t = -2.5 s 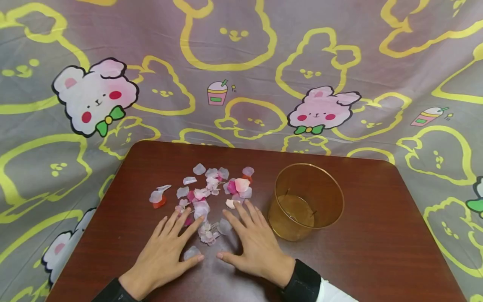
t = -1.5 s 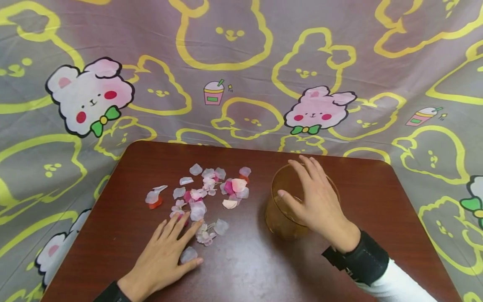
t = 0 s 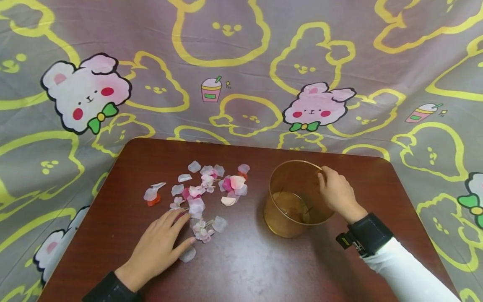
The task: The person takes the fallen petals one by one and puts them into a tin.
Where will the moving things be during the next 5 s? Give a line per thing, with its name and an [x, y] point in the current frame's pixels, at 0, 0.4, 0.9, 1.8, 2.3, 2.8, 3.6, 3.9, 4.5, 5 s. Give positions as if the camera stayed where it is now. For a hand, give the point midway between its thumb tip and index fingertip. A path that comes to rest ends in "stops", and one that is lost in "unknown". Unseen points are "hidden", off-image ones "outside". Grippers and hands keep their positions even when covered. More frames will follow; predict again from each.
pink petal: hidden hidden [164, 233] [162, 233] [164, 217] [198, 202] [262, 174] [283, 187] [285, 207] [286, 210]
left hand: [185, 226] [172, 214] [158, 215] [155, 230] [157, 213] [183, 193] [251, 171] [268, 181] [271, 196] [247, 185]

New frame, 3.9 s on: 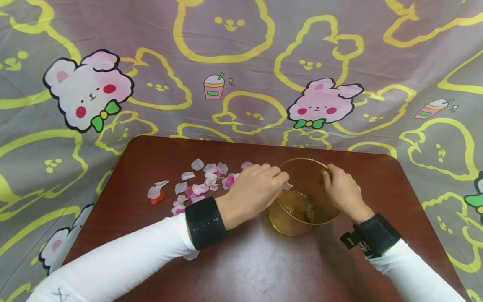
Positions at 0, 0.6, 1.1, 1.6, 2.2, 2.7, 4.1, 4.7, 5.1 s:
pink petal: [288, 186] [289, 206] stops
pale lilac petal: [154, 193] [154, 193] [154, 193] [154, 193] [154, 193] [154, 192] [156, 190] [151, 178] [170, 164]
left hand: [272, 181] [275, 195] [251, 184] [188, 183] [154, 197] [147, 194] [147, 192] [141, 180] [159, 168]

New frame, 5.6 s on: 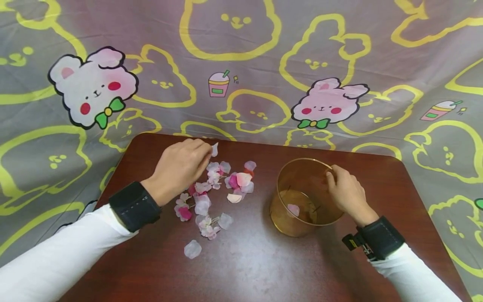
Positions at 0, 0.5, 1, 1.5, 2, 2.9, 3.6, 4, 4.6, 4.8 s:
pale lilac petal: [214, 150] [256, 168] [292, 185] [288, 194] stops
left hand: [202, 156] [241, 170] [273, 184] [273, 191] [265, 181] [170, 173] [154, 191] [154, 196] stops

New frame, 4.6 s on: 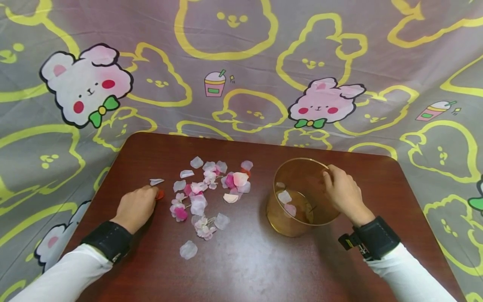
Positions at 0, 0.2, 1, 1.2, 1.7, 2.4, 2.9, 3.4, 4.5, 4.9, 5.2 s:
red petal: [159, 195] [159, 194] [184, 162] [203, 161] [248, 166] [289, 192] [289, 203] stops
left hand: [148, 196] [148, 195] [172, 167] [191, 165] [233, 169] [271, 190] [275, 193] [258, 179] [162, 160] [152, 172] [152, 179]

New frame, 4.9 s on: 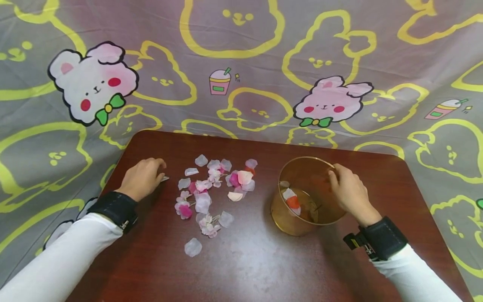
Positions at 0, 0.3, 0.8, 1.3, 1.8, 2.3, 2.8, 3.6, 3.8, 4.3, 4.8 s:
thin folded white petal: [164, 179] [164, 179] [165, 183] [166, 169] [181, 155] [224, 149] [270, 162] [303, 201] [300, 205] hidden hidden
left hand: [157, 170] [157, 176] [155, 181] [156, 169] [171, 157] [213, 150] [256, 162] [287, 196] [288, 199] [281, 185] [237, 166]

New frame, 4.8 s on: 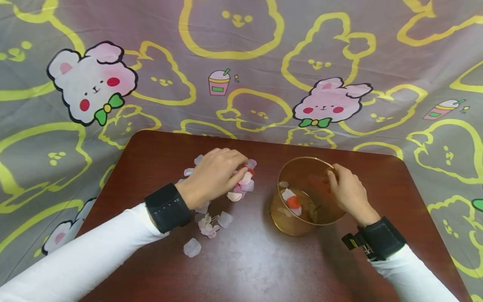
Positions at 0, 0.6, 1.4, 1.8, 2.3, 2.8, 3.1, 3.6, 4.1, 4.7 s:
translucent white petal: [183, 183] [183, 183] [184, 184] [183, 185] [179, 175] [196, 162] [215, 155] [261, 155] [298, 182] [300, 215]
left hand: [237, 166] [177, 163] [174, 182] [173, 183] [169, 175] [184, 163] [203, 155] [244, 158] [279, 181] [290, 200]

